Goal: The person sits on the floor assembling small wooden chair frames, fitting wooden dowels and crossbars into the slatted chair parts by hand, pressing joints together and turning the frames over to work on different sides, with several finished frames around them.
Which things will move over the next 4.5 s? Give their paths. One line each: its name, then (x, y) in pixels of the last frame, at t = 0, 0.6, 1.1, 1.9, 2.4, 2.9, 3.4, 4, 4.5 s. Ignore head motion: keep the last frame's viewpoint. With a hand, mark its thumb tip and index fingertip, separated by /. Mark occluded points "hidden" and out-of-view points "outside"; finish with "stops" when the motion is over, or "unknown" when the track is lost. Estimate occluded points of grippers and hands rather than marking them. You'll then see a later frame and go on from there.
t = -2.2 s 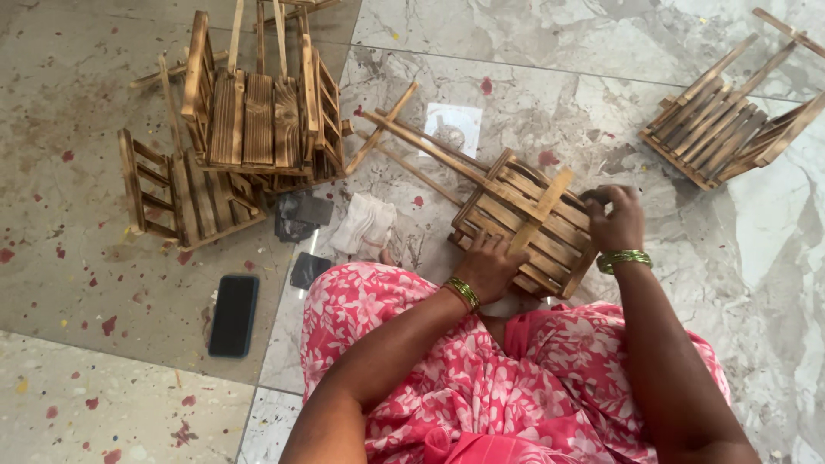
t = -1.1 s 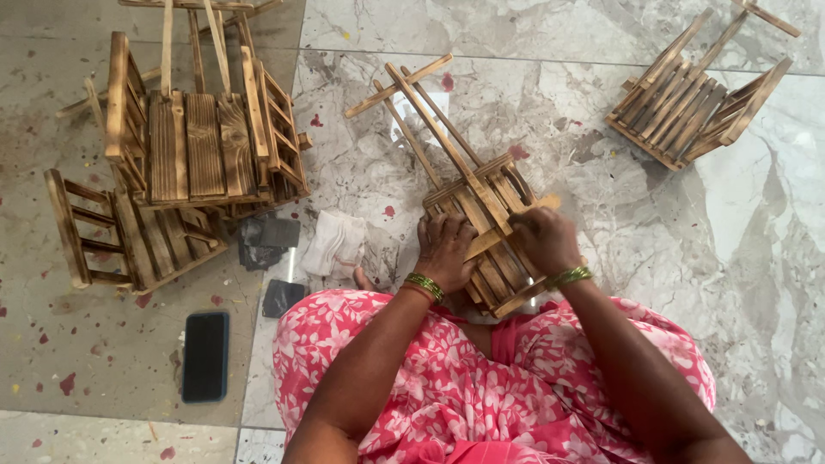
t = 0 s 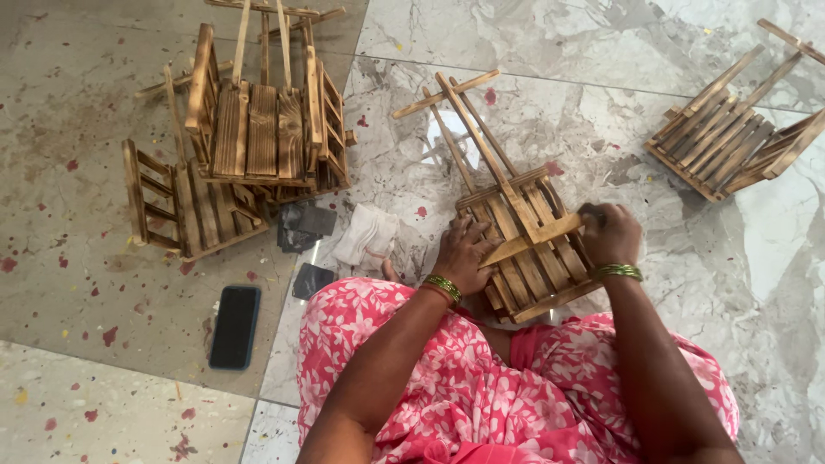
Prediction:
slatted wooden frame with long poles and crossbar: (528, 242) (526, 244) (518, 244) (512, 243) (511, 243) (513, 242) (516, 239) (508, 233) (504, 226)
small dark sandpaper piece: (586, 215) (552, 230) (547, 232) (539, 234) (557, 225) (576, 216) (519, 228) (448, 244) (476, 212)
left hand: (495, 272)/(500, 242) (503, 272)/(506, 242) (500, 271)/(501, 243) (491, 271)/(492, 244) (490, 273)/(491, 244) (490, 272)/(490, 243) (501, 255)/(499, 213) (461, 235)/(453, 236) (479, 209)/(471, 207)
right hand: (583, 215)/(582, 211) (559, 231)/(556, 226) (552, 234)/(548, 229) (541, 235)/(540, 229) (554, 228)/(549, 227) (575, 216)/(571, 218) (528, 237)/(525, 233) (546, 232)/(563, 211) (541, 248)/(559, 250)

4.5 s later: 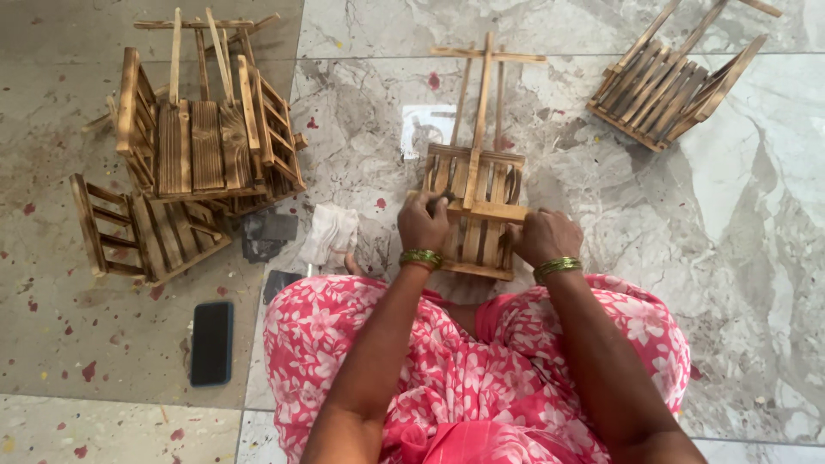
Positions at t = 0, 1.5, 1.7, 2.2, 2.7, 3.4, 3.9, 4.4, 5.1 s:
slatted wooden frame with long poles and crossbar: (473, 209) (469, 221) stops
small dark sandpaper piece: (442, 200) (444, 207) (445, 207) (448, 208) (447, 212) (398, 197) (398, 196) (401, 200) (394, 206)
left hand: (445, 196)/(437, 195) (444, 203)/(439, 206) (446, 206)/(439, 207) (452, 209)/(446, 210) (445, 212)/(443, 215) (401, 200)/(397, 201) (399, 199)/(396, 200) (406, 203)/(403, 202) (400, 207)/(393, 210)
right hand: (510, 225)/(529, 224) (474, 244)/(485, 214) stops

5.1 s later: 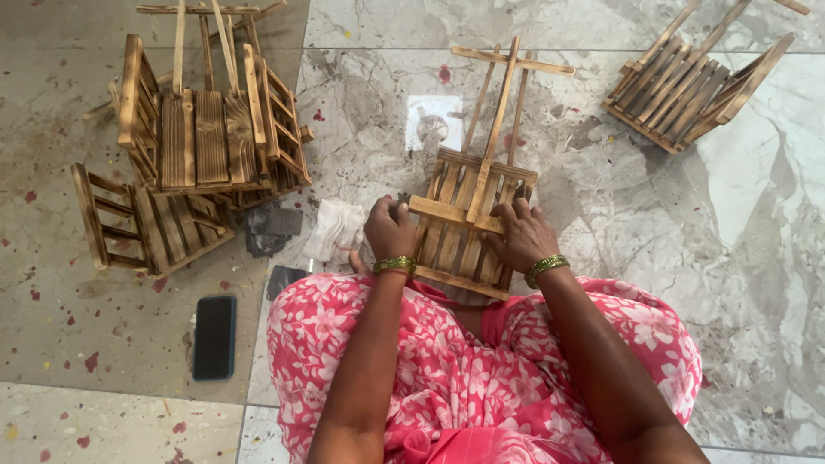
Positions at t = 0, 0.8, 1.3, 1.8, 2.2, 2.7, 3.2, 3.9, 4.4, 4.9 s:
slatted wooden frame with long poles and crossbar: (473, 218) (475, 219) (476, 218) (475, 219) (473, 219) (472, 220) (476, 216) (492, 206) stops
small dark sandpaper piece: (400, 201) (430, 199) (430, 199) (431, 201) (408, 197) (407, 199) (452, 195) (521, 187) (524, 195) hidden
left hand: (405, 202)/(398, 205) (429, 199)/(426, 200) (432, 201)/(430, 203) (435, 203)/(431, 205) (413, 199)/(407, 198) (414, 201)/(409, 200) (460, 228)/(461, 223) (508, 271)/(505, 261) (509, 274)/(504, 265) (497, 265)/(469, 218)
right hand: (483, 237)/(497, 211) (484, 237)/(497, 212) (482, 237)/(495, 212) (482, 237)/(496, 212) (483, 238)/(495, 213) (483, 239)/(496, 215) (480, 241)/(484, 198) (512, 185)/(519, 181) (518, 195)/(524, 191) (519, 223)/(517, 217)

